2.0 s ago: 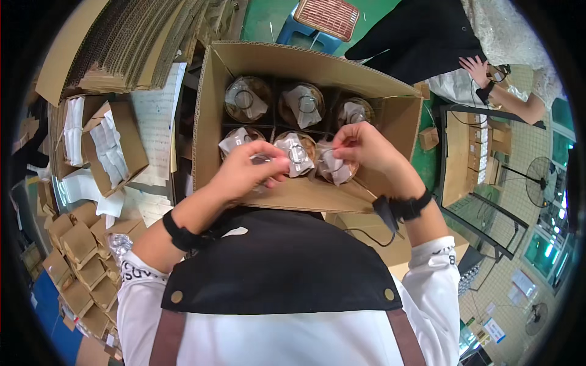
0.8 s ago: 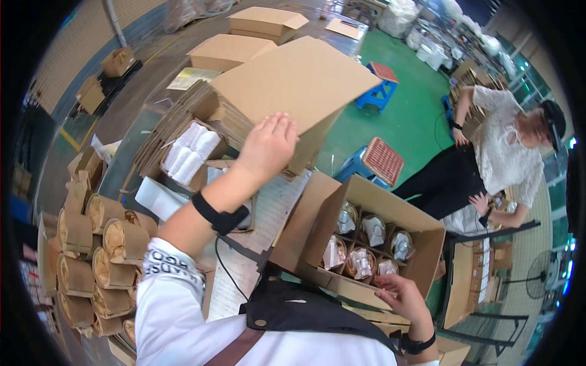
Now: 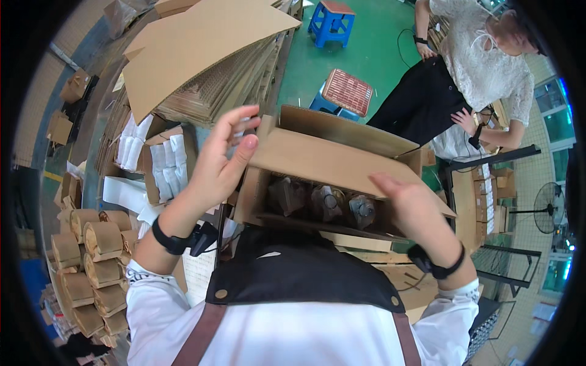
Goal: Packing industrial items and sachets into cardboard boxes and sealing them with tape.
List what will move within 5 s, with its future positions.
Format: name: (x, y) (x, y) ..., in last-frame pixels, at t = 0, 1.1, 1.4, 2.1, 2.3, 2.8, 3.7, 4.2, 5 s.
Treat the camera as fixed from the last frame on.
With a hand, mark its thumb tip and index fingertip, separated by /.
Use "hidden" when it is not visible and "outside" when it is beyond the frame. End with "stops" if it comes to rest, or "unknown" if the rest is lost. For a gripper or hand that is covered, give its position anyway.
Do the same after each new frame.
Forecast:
filled cardboard box: (334, 178) (339, 185) (333, 189) (326, 182) (318, 181) (317, 186) (314, 194) (325, 179) (320, 182)
blue tape dispenser: (173, 311) (173, 311) (173, 311) (173, 311) (173, 311) (181, 314) (344, 175) (355, 186) (293, 174)
left hand: (255, 139)/(254, 110) (306, 162)/(294, 168) (319, 200)/(296, 188) (317, 183)/(324, 173) (316, 177)/(312, 162) (247, 203)/(238, 195) (306, 181)/(305, 171) (331, 164)/(337, 173) (272, 170)/(272, 174)
right hand: (396, 201)/(378, 177) (405, 198)/(403, 190) (357, 209)/(361, 182) (341, 180)/(345, 156) (317, 194)/(310, 176) (205, 325)/(195, 313) (359, 188)/(346, 160) (369, 196)/(363, 173) (306, 189)/(295, 159)

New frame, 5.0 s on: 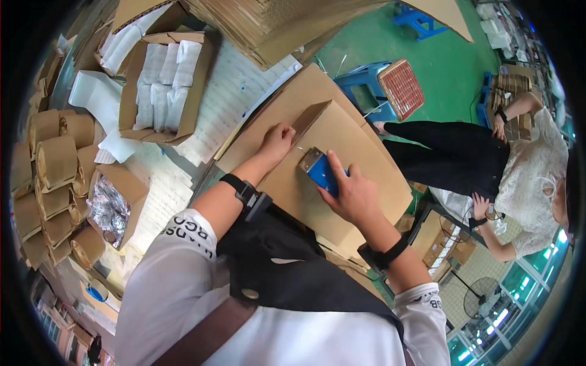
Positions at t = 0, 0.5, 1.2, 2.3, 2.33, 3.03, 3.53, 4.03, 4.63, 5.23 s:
filled cardboard box: (334, 178) (343, 183) (364, 207) (343, 196) (342, 191) (332, 195) (320, 210) (343, 320) (354, 347) (379, 333)
blue tape dispenser: (320, 171) (326, 177) (400, 253) (169, 181) (164, 178) hidden hidden hidden hidden hidden
left hand: (290, 132)/(286, 134) (313, 117)/(307, 132) (384, 212)/(397, 198) (202, 215)/(185, 205) (191, 207)/(173, 200) (335, 104)/(328, 109) (354, 119)/(334, 120) (411, 258)/(395, 260) (411, 332)/(401, 331) (395, 331)/(390, 330)
right hand: (322, 191)/(332, 151) (344, 184)/(336, 189) (406, 254)/(399, 257) (374, 231)/(379, 220) (377, 228)/(383, 218) (350, 216)/(345, 207) (315, 238)/(303, 226) (314, 339)/(315, 328) (301, 351)/(307, 346) (341, 352)/(341, 347)

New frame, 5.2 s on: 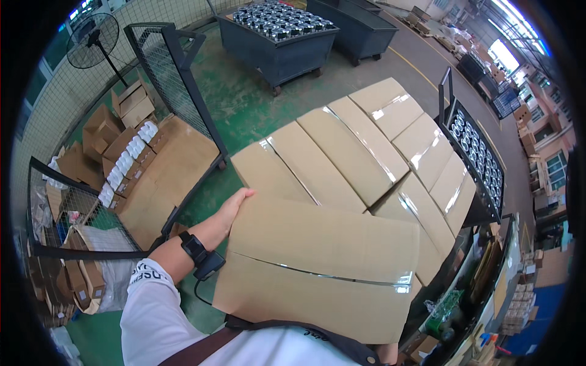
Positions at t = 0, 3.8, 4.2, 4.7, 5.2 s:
filled cardboard box: (316, 270) (323, 173) (297, 157) (307, 159) (307, 159)
left hand: (252, 187)/(265, 195) (245, 174)/(255, 179) (238, 183)/(245, 191) (295, 325)/(292, 323) (338, 364)/(344, 359)
right hand: (390, 232)/(379, 223) (407, 138)/(406, 150) (300, 140)/(324, 112) (291, 359)/(300, 361) (266, 361)/(267, 350)

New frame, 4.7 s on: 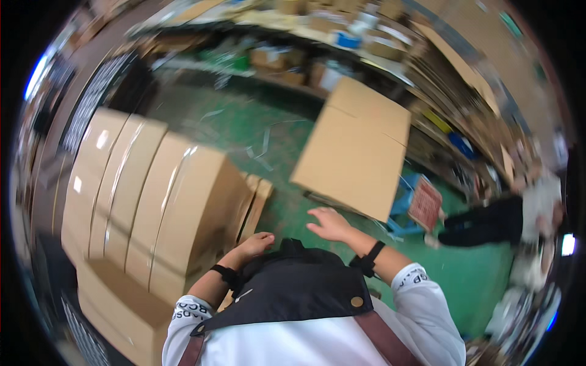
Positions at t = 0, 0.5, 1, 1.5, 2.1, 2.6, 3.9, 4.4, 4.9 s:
blue tape dispenser: (347, 40) (347, 40) (347, 40) (347, 40) (347, 40) (347, 40) (347, 40) (347, 40) (359, 46)
empty cardboard box: (353, 146) (373, 146) (402, 129) (423, 103) (429, 101) (429, 83) (403, 114) (398, 125) (377, 114)
left hand: (273, 235)/(276, 236) (318, 146)/(311, 141) (360, 135)/(356, 146) (387, 69)/(407, 65) (395, 55)/(396, 67) (407, 47)/(409, 54) (406, 105)/(425, 108) (413, 97)/(414, 102) (363, 87)/(372, 95)
right hand: (308, 225)/(310, 211) (346, 224)/(334, 228) (403, 227)/(395, 229) (389, 242)/(383, 237) (453, 170)/(436, 187) (425, 146)/(437, 160) (404, 147)/(412, 157) (388, 168)/(415, 173) (349, 45)/(353, 60)

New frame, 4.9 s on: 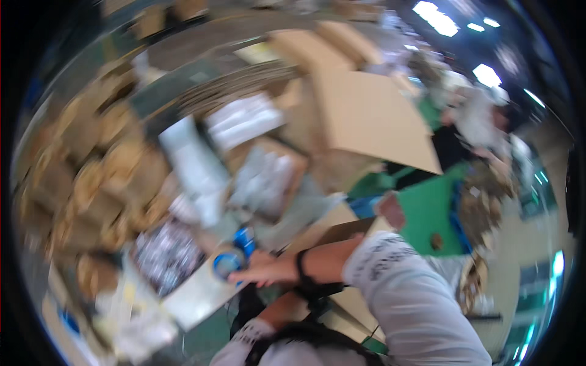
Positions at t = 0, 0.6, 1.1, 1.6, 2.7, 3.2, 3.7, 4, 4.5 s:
blue tape dispenser: (233, 256) (285, 263) (414, 288) (398, 291) (398, 291) (399, 279) (376, 266) (380, 265) (391, 277)
empty cardboard box: (353, 293) (372, 274) (354, 273) (364, 274) (364, 274) (364, 274) (359, 276) (360, 274) (370, 280)
left hand: (316, 295)/(313, 271) (353, 254)/(345, 235) (351, 244)/(343, 225) (383, 269)/(385, 273) (381, 272)/(381, 274) (362, 241)/(360, 244) (333, 235)/(329, 233) (326, 235)/(314, 228) (356, 230)/(347, 227)
right hand: (230, 278)/(254, 276) (306, 281)/(301, 236) (415, 303)/(419, 283) (398, 301)/(405, 285) (397, 304)/(406, 287) (392, 297)/(402, 263) (373, 279)/(378, 249) (378, 279)/(385, 248) (397, 279)/(384, 286)

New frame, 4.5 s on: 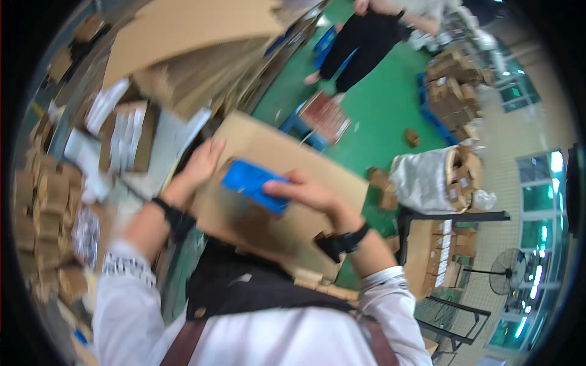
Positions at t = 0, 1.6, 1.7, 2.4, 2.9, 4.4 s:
blue tape dispenser: (256, 186) hidden hidden (187, 215) (142, 223) (131, 231)
flat cardboard pad: (188, 32) (188, 32) (188, 32) (188, 32) (188, 29) (293, 182)
left hand: (222, 142)/(223, 144) (199, 179)/(208, 168) (216, 180)/(215, 167) (185, 290)/(193, 269) (108, 210)/(108, 209) unknown
right hand: (269, 188)/(271, 200) (345, 261)/(348, 257) (345, 260)/(346, 255) (227, 304)/(210, 284) (215, 59)/(205, 30) (335, 222)/(325, 199)

